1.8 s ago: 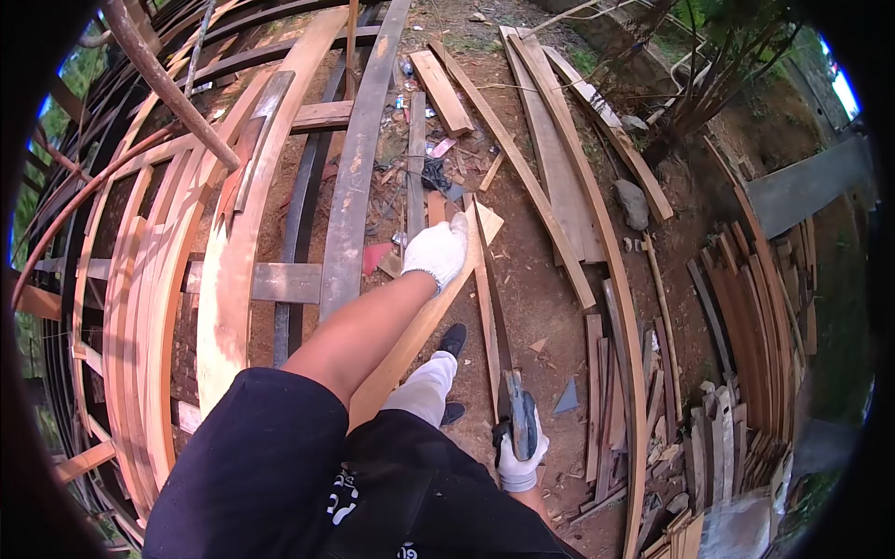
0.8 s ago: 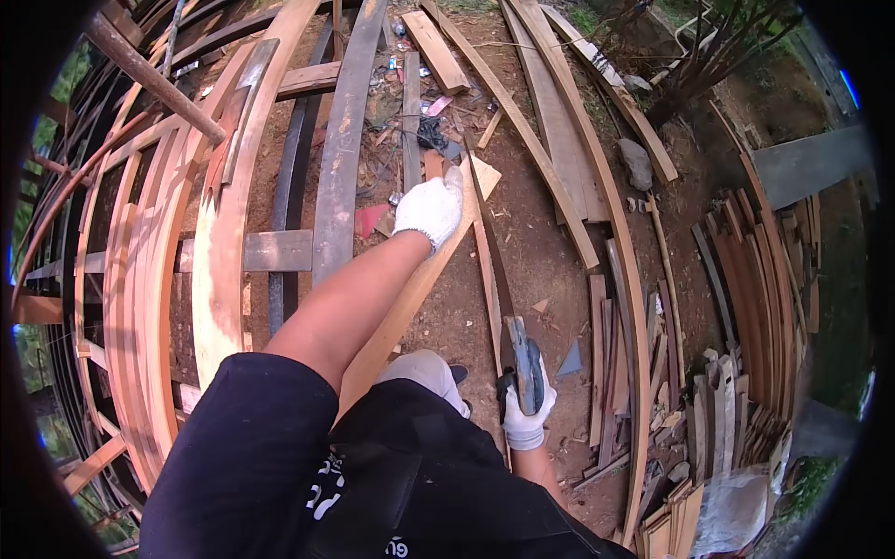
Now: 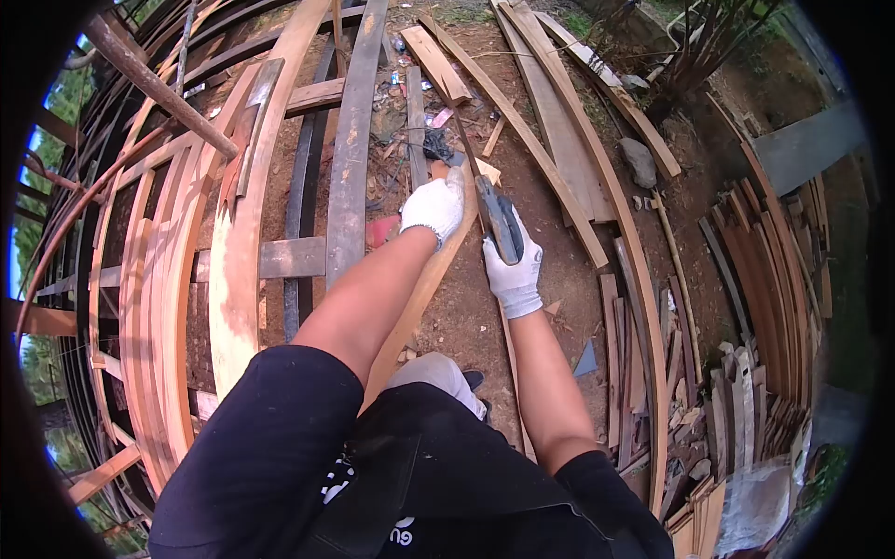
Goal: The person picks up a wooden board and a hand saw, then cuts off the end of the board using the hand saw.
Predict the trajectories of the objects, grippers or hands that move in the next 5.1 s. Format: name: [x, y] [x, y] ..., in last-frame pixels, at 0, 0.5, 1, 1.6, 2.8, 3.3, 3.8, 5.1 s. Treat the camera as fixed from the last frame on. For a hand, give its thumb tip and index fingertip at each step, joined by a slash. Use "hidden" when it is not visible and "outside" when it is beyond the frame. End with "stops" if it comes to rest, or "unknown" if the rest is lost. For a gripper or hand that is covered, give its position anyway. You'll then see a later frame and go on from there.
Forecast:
hand saw with blue-grey handle: [478, 173] [479, 182] [480, 179] [502, 251] [503, 248] [505, 256] [506, 245] [521, 289]
right hand: [492, 246]/[511, 209] [493, 255]/[512, 220] [493, 252]/[511, 217] [506, 323]/[524, 286] [512, 321]/[528, 282] [509, 327]/[524, 292] [506, 318]/[526, 282] [520, 358]/[542, 315]

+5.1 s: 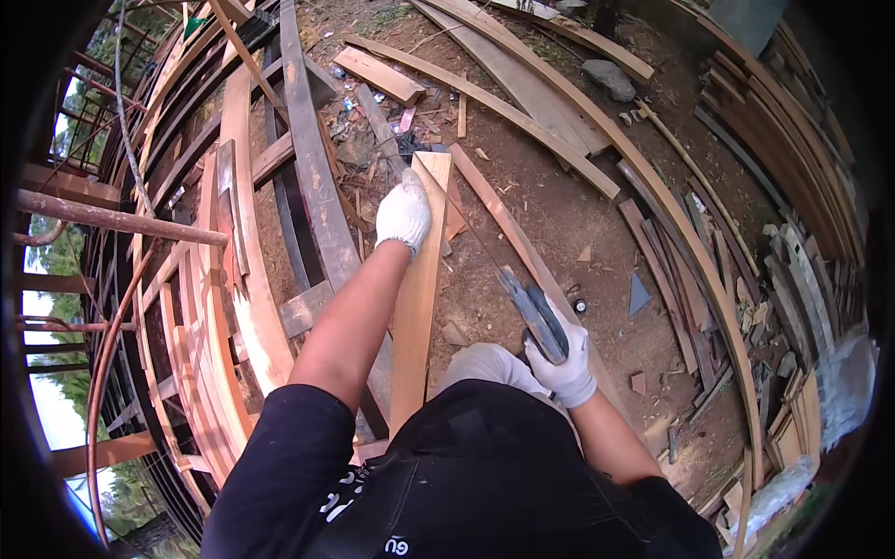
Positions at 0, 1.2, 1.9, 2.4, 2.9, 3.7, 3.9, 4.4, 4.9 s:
hand saw with blue-grey handle: [496, 263] [437, 204] [435, 183] [425, 178] [416, 177] [470, 237] [414, 169] [415, 175] [422, 181]
right hand: [522, 332]/[529, 281] [480, 269]/[482, 224] [459, 242]/[466, 208] [458, 241]/[467, 200] [462, 240]/[465, 199] [505, 301]/[504, 252] [454, 232]/[459, 191] [455, 232]/[458, 195] [460, 242]/[465, 201]

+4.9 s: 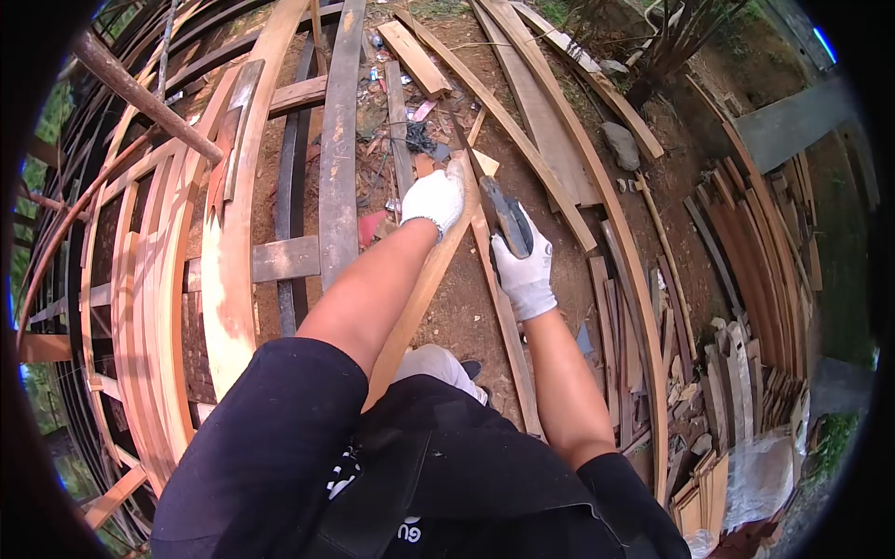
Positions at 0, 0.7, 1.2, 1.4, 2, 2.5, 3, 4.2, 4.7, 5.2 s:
long light wooden board: [410, 316] [410, 315] [442, 333] [424, 306] [349, 346] [334, 406] [345, 398] [403, 326] [387, 314] [389, 310]
hand saw with blue-grey handle: [481, 176] [522, 287] [542, 229] [501, 194] [432, 162] [492, 152] [465, 177] [481, 277] [482, 284] [479, 287]
left hand: [455, 165]/[446, 187] [463, 169]/[454, 190] [453, 174]/[447, 194] [474, 179]/[464, 196] [416, 159]/[415, 184] [415, 169]/[420, 185] [404, 178]/[414, 184] [412, 165]/[410, 189] stops
right hand: [496, 244]/[511, 209] [530, 350]/[545, 307] [539, 287]/[559, 252] [504, 252]/[519, 219] [447, 212]/[458, 181] [445, 206]/[460, 170] [447, 214]/[460, 185] [485, 344]/[506, 302] stops

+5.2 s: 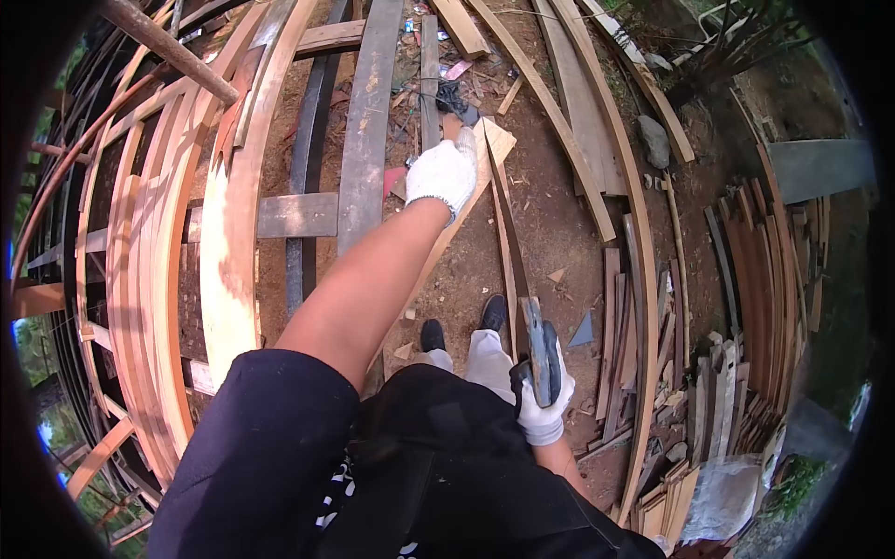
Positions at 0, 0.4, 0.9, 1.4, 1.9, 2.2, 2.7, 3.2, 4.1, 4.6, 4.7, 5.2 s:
long light wooden board: [414, 291] [424, 278] [476, 282] [422, 285] [422, 249] [349, 350] [347, 342] [377, 343] [381, 292] stops
hand saw with blue-grey handle: [523, 286] [519, 257] [543, 198] [507, 164] [475, 144] [483, 142] [474, 149] [469, 145] [471, 150] [465, 135] [482, 197] [483, 205]
left hand: [466, 131]/[453, 157] [466, 134]/[453, 159] [506, 172]/[495, 186] [475, 153]/[457, 173] [442, 145]/[422, 161] [427, 151]/[422, 169] [421, 145]/[409, 154] [456, 200]/[421, 162] [450, 208]/[414, 176] stops
right hand: [518, 352]/[545, 304] [520, 334]/[544, 291] [537, 262]/[558, 232] [516, 244]/[534, 206] [493, 211]/[510, 175] [498, 195]/[499, 174] [487, 201]/[492, 173] [477, 213]/[493, 168] [476, 221]/[499, 182] [472, 207]/[493, 170] [486, 275]/[509, 231] [487, 283]/[508, 239]

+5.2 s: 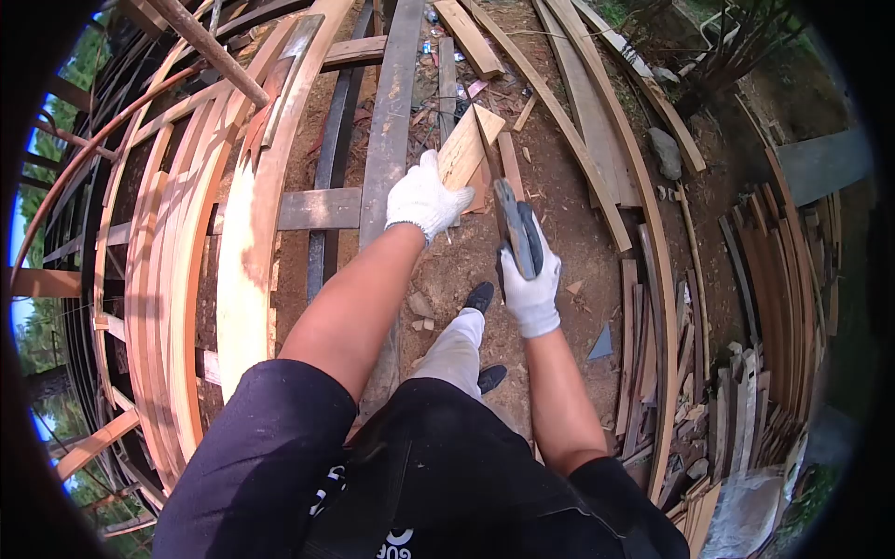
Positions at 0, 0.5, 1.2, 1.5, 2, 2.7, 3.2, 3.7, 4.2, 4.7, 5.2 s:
long light wooden board: [396, 273] [400, 289] [405, 285] [402, 296] [402, 295] [398, 295] [400, 289] [394, 275] stops
hand saw with blue-grey handle: [496, 179] [504, 189] [519, 224] [516, 208] [518, 233] [506, 169] [492, 155] [485, 156] [482, 147] [479, 136] [465, 114]
left hand: [467, 194]/[436, 166] [477, 190]/[442, 159] [478, 188]/[446, 158] [485, 194]/[449, 164] [485, 188]/[450, 161] [473, 193]/[439, 161] [472, 189]/[437, 167] [461, 195]/[429, 168] [460, 196]/[429, 168] [461, 192]/[429, 166] [464, 189]/[429, 167]
right hand: [502, 252]/[520, 211] [502, 272]/[527, 228] [515, 296]/[537, 248] [511, 285]/[532, 239] [514, 306]/[537, 259] [505, 251]/[521, 211] [505, 236]/[522, 199] [504, 234]/[519, 196] [501, 218]/[517, 187] [505, 198]/[515, 176] [489, 166]/[498, 153]

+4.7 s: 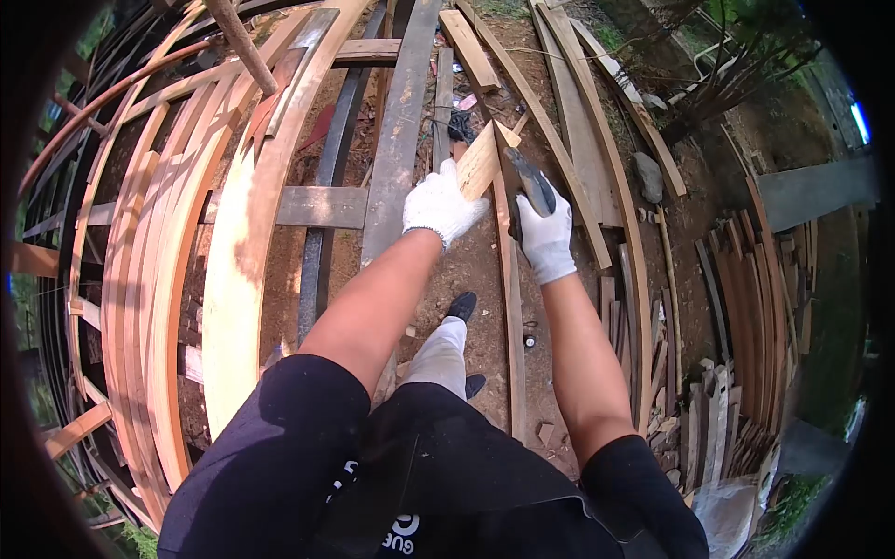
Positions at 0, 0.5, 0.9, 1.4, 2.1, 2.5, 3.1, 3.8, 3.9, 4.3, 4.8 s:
long light wooden board: [406, 279] [406, 278] [407, 277] [404, 274] [404, 276] [401, 274] [403, 276] [408, 296] [407, 296] [417, 296] [417, 297]
hand saw with blue-grey handle: [505, 151] [495, 129] [518, 183] [514, 170] [518, 191] [499, 135] [529, 236] [529, 188] [521, 149] [527, 174] [520, 155]
right hand: [525, 212]/[534, 192] [514, 180]/[521, 169] [534, 235]/[541, 215] [529, 221]/[535, 208] [529, 246]/[542, 220] [509, 177]/[518, 168] [538, 301]/[554, 262] [526, 259]/[544, 224] [511, 211]/[527, 187] [516, 247]/[536, 215] [503, 226]/[522, 197]

